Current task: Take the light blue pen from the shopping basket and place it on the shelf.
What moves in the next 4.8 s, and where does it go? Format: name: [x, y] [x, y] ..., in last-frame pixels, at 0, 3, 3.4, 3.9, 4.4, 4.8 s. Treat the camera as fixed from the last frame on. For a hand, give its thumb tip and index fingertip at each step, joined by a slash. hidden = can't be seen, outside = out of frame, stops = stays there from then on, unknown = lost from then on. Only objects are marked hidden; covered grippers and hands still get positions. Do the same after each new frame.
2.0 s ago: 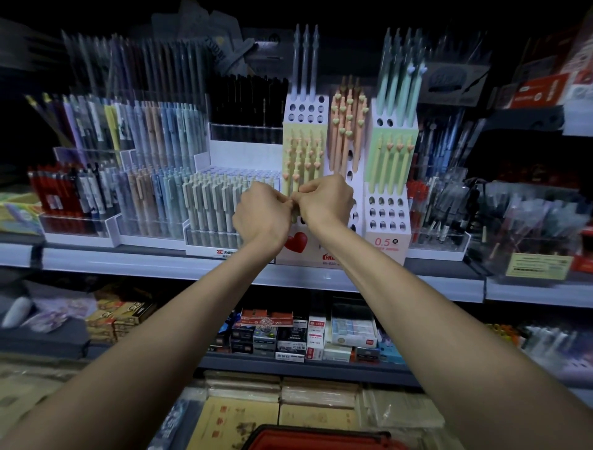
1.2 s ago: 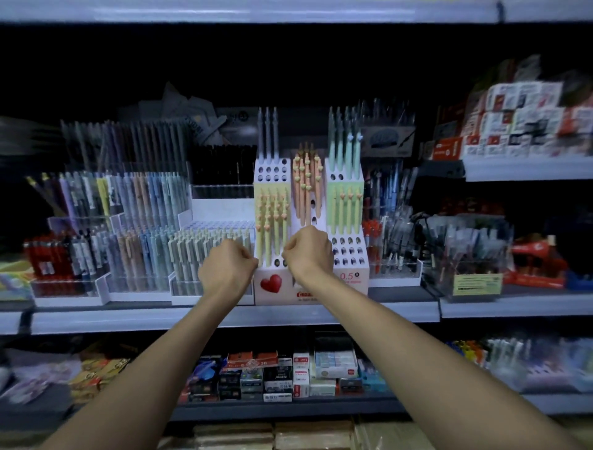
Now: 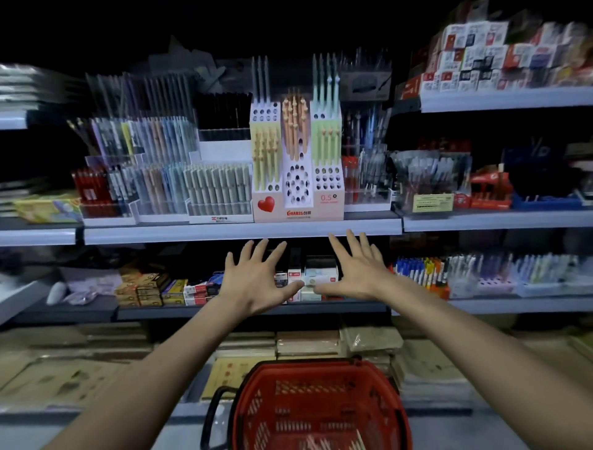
pale yellow pen with charm: hidden hidden hidden [319, 432] [314, 406] [303, 427]
pale yellow pen with charm: hidden hidden hidden [348, 417] [336, 389] [340, 406]

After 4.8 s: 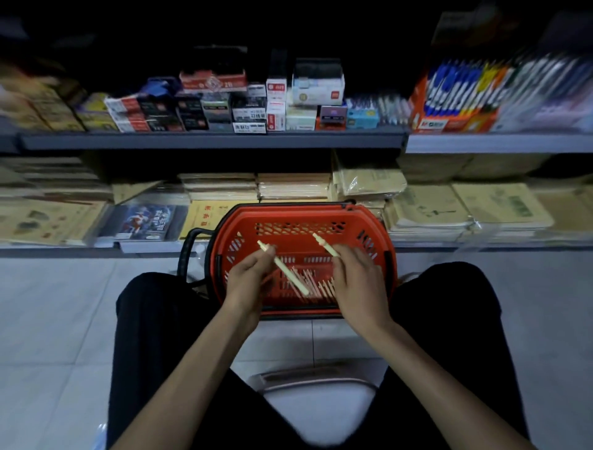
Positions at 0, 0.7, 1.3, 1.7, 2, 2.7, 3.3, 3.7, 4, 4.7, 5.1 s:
pale yellow pen with charm: [284, 270] [287, 265] [268, 262] [258, 261] [230, 230] hidden hidden hidden hidden hidden hidden
pale yellow pen with charm: [331, 251] [334, 256] [316, 260] [325, 243] [307, 201] outside outside outside outside outside outside
left hand: [275, 250]/[282, 257] [285, 259]/[291, 264] [266, 252]/[284, 254] [275, 252]/[275, 243] [270, 228]/[272, 217] outside outside outside outside outside outside
right hand: [338, 258]/[331, 247] [335, 270]/[335, 265] [319, 262]/[309, 268] [308, 252]/[303, 252] [264, 212]/[268, 203] outside outside outside outside outside outside

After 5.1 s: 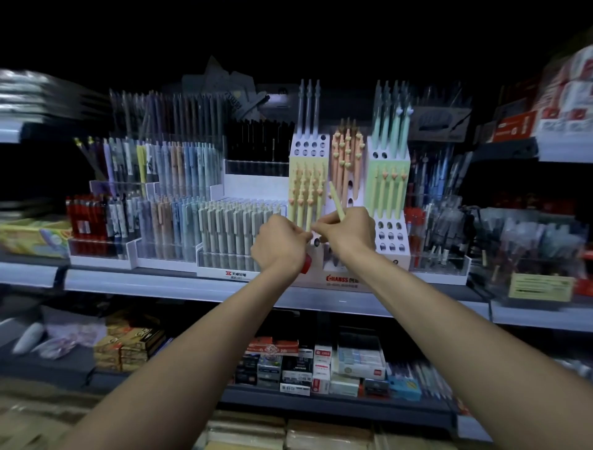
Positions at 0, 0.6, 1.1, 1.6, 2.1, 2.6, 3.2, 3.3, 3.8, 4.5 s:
pale yellow pen with charm: [338, 206] [357, 250] [349, 240] [333, 240] [320, 209] [319, 215] [319, 216] [319, 215] [320, 223] [320, 223]
left hand: [310, 228]/[306, 238] [329, 248]/[329, 260] [344, 258]/[344, 258] [332, 249]/[334, 253] [318, 212]/[321, 215] [316, 219]/[316, 230] [317, 223]/[313, 234] [314, 225]/[312, 235] [313, 256]/[302, 228] [347, 368]/[312, 287]
right hand: [314, 228]/[320, 229] [345, 238]/[351, 248] [352, 235]/[349, 229] [333, 235]/[337, 225] [317, 206]/[323, 194] [320, 216]/[322, 216] [320, 218]/[320, 221] [321, 219]/[320, 223] [335, 257]/[351, 235] [354, 372]/[394, 281]

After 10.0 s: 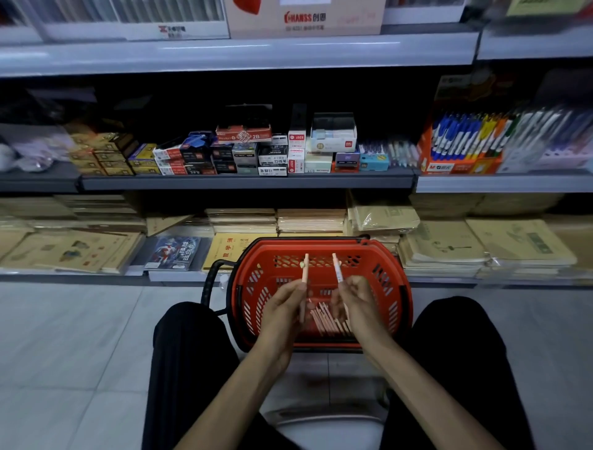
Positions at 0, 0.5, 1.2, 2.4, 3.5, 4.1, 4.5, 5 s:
pink pen with charm: [304, 286] [308, 247] outside outside outside outside stops
pink pen with charm: [341, 283] [340, 228] outside outside outside outside outside outside
left hand: [306, 288]/[313, 286] [310, 252]/[313, 246] outside outside outside outside outside outside
right hand: [341, 283]/[340, 287] [307, 233]/[316, 235] outside outside outside outside outside outside

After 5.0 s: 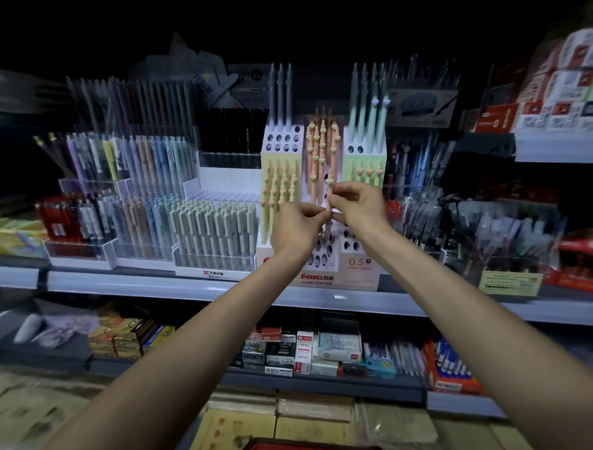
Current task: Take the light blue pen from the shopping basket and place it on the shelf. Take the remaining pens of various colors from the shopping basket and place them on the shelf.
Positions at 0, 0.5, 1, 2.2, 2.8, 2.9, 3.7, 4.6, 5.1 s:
pink pen with charm: [329, 208] [323, 197] [323, 191] [320, 197] [320, 198] [320, 198] [320, 198] hidden hidden
left hand: [329, 211]/[331, 215] [314, 198]/[322, 209] [313, 224]/[315, 199] [319, 239]/[313, 207] [307, 250]/[311, 236] [308, 253]/[306, 234] [320, 421]/[299, 332] outside outside
right hand: [332, 199]/[332, 192] [319, 186]/[320, 178] [323, 179]/[325, 175] [327, 186]/[329, 196] [347, 212]/[353, 197] [348, 226]/[357, 203] [353, 421]/[402, 318] outside outside

